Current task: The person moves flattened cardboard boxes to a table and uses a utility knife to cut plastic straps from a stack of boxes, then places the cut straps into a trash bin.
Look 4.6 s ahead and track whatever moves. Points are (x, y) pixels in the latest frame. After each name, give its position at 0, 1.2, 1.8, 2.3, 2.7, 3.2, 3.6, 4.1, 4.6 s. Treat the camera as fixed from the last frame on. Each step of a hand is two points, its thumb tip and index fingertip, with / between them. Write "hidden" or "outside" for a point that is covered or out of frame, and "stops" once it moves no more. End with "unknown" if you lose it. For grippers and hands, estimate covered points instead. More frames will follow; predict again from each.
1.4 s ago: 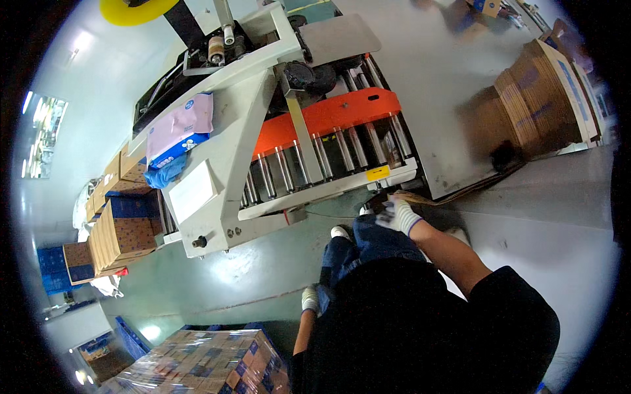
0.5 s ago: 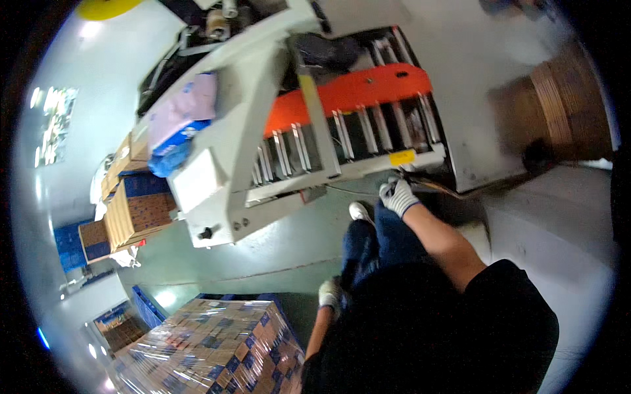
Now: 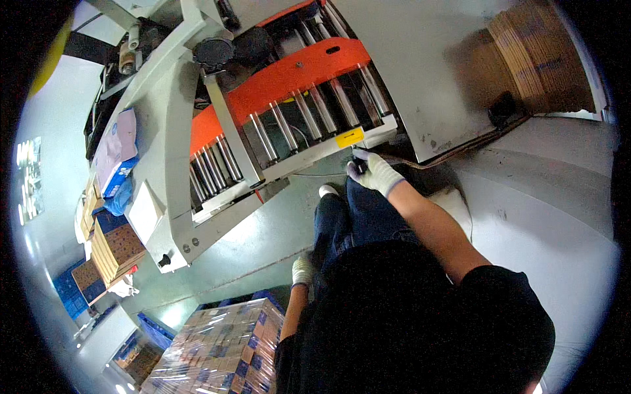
machine crank handle: (359, 164) (381, 159) (356, 155) (356, 155) (356, 155) (361, 156) (378, 155) (376, 158) (383, 150)
left hand: (316, 257)/(314, 254) (330, 255)/(328, 261) (308, 259)/(307, 261) (303, 264)/(300, 265) (309, 268)/(304, 267) (311, 244)/(307, 243) (309, 245)/(307, 245) (311, 235)/(308, 237) (321, 237)/(321, 237)
right hand: (355, 151)/(355, 156) (384, 153)/(389, 152) (316, 215)/(318, 213) (326, 187)/(330, 185) (321, 188)/(330, 185) (364, 163)/(372, 164) (394, 141)/(397, 153) (398, 141)/(392, 147) (373, 154)/(371, 153)

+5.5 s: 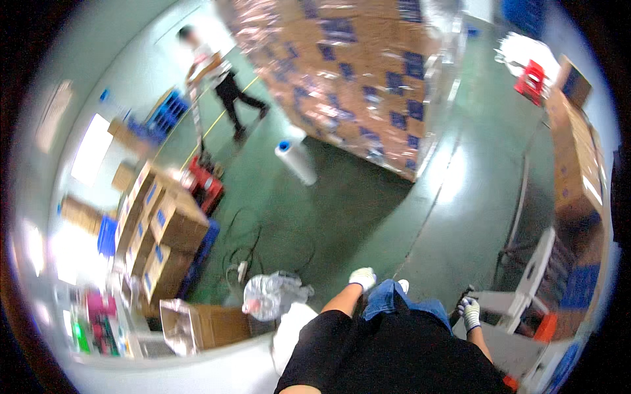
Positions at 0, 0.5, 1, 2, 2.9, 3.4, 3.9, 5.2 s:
left hand: (374, 277)/(370, 276) (373, 319)/(371, 322) (333, 299)/(337, 303) (225, 253)/(231, 253) (188, 260)/(193, 260) (184, 274)/(189, 275) (170, 307)/(174, 308) (170, 333)/(174, 332)
right hand: (464, 300)/(463, 298) (446, 239)/(447, 240) (304, 190)/(306, 193) (189, 195)/(191, 194) (177, 221)/(177, 220) (157, 264)/(159, 263) (150, 276)/(152, 274) (135, 343)/(136, 343)

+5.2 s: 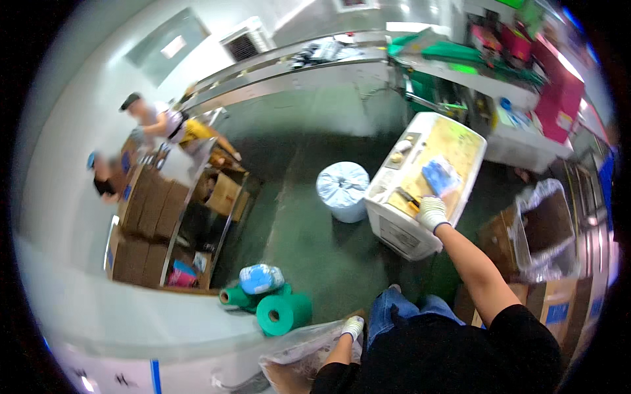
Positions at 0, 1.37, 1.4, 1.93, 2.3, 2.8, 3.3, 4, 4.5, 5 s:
yellow-handled cutter: (409, 198) outside outside outside outside outside outside outside stops
strapped bundle of flattened boxes: outside outside outside outside outside outside outside (446, 390) (435, 390) (432, 392)
left hand: (363, 319)/(362, 322) (467, 343)/(466, 340) (468, 342)/(466, 339) outside outside outside outside outside outside outside
right hand: (420, 209)/(424, 203) outside outside outside outside outside outside outside stops

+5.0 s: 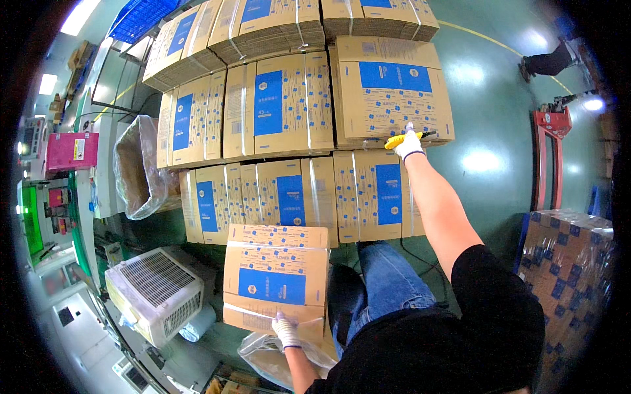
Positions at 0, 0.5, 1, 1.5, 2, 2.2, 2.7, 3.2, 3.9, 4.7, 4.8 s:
strapped bundle of flattened boxes: (276, 281) (276, 282) (278, 283) (272, 282) (257, 309) (231, 348) outside outside outside (245, 378) (243, 371)
loose stack of flattened boxes: (392, 91) (393, 92) (392, 94) (393, 85) (396, 106) (332, 152) (141, 276) (108, 333) outside outside outside
white plastic strap: (258, 314) (257, 314) (262, 316) (258, 316) (243, 327) (216, 345) outside outside outside (262, 389) (259, 383)
white plastic strap: (278, 247) (278, 249) (278, 249) (272, 245) (255, 284) (233, 334) outside outside outside (225, 380) (222, 374)
left hand: (277, 311)/(281, 318) (278, 312)/(282, 317) (279, 311)/(283, 317) (284, 309)/(289, 310) (262, 319)/(269, 319) (232, 340)/(239, 338) outside outside outside (267, 383)/(261, 379) (262, 374)/(256, 370)
right hand: (409, 123)/(404, 134) (414, 126)/(402, 136) (416, 129)/(406, 134) (417, 112)/(408, 114) (438, 135)/(431, 126) (414, 191)/(403, 169) (163, 274)/(162, 260) (85, 299)/(90, 294) (141, 385)/(146, 384) (144, 385)/(151, 389) (144, 387)/(150, 391)

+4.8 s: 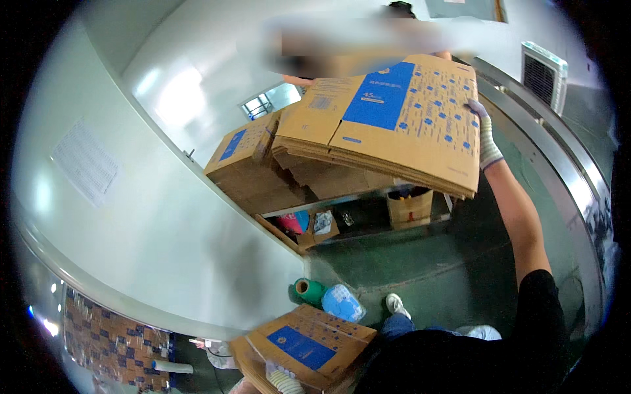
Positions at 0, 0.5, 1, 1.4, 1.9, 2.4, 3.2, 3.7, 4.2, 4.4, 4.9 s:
yellow-handled cutter: hidden hidden (474, 187) (512, 269) (539, 249) (564, 226) (513, 205) (556, 197) (548, 200) (547, 198) (560, 199)
strapped bundle of flattened boxes: (301, 350) (353, 360) (391, 330) (501, 234) (527, 222) (523, 220) (509, 222) stops
loose stack of flattened boxes: (386, 118) (406, 121) (464, 172) stops
white plastic strap: (258, 355) (324, 377) (372, 329) (495, 219) (520, 196) (515, 203) (506, 203) (504, 293) (512, 290) (547, 269) (526, 286)
white plastic strap: (330, 326) (396, 333) (507, 254) (564, 178) (577, 191) (571, 208) (564, 189) (564, 189) (564, 189) (565, 190) (564, 204)
left hand: (269, 361)/(276, 370) (337, 375)/(347, 380) (387, 337)/(395, 344) (512, 255)/(511, 262) (527, 222)/(524, 229) (523, 226)/(519, 232) (515, 228)/(512, 238) (507, 310)/(499, 315) (526, 284)/(520, 285) (553, 224)/(546, 233) (547, 229)/(545, 235)
right hand: (470, 103)/(453, 104) (425, 78)/(410, 80) (472, 193)/(473, 192) (508, 267)/(502, 271) (542, 240)/(536, 243) (564, 221)/(560, 224) (521, 212)/(519, 209) (556, 204)/(556, 205) (548, 204)/(551, 206) (550, 200)/(549, 197) (562, 201)/(563, 199)

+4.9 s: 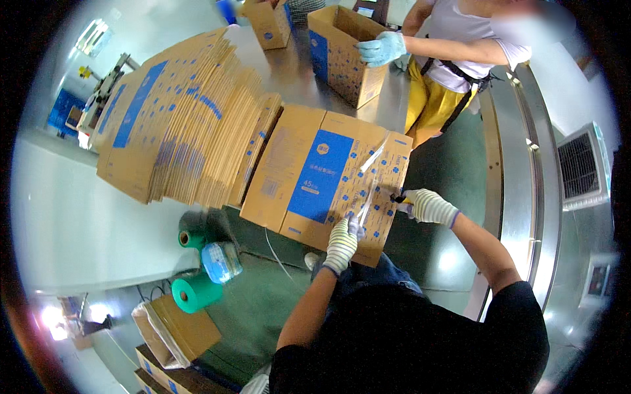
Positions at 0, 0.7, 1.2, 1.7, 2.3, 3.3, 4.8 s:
yellow-handled cutter: (400, 200) (407, 191) (392, 169) (398, 204) (353, 203) (208, 369) (117, 342)
white plastic strap: (276, 254) (267, 264) (282, 264) (287, 261) (285, 255) (166, 368) (145, 375)
white plastic strap: (365, 205) (363, 218) (364, 202) (351, 218) (299, 266) (140, 381) (128, 379)
left hand: (354, 218)/(355, 224) (368, 229)/(362, 229) (360, 220)/(358, 219) (356, 223)/(354, 223) (306, 281)/(305, 273) (174, 389)/(182, 386) outside
right hand: (398, 204)/(409, 204) (400, 193)/(409, 200) (390, 168)/(398, 161) (389, 208)/(393, 206) (356, 209)/(359, 195) (211, 378)/(213, 378) (112, 343)/(114, 343)

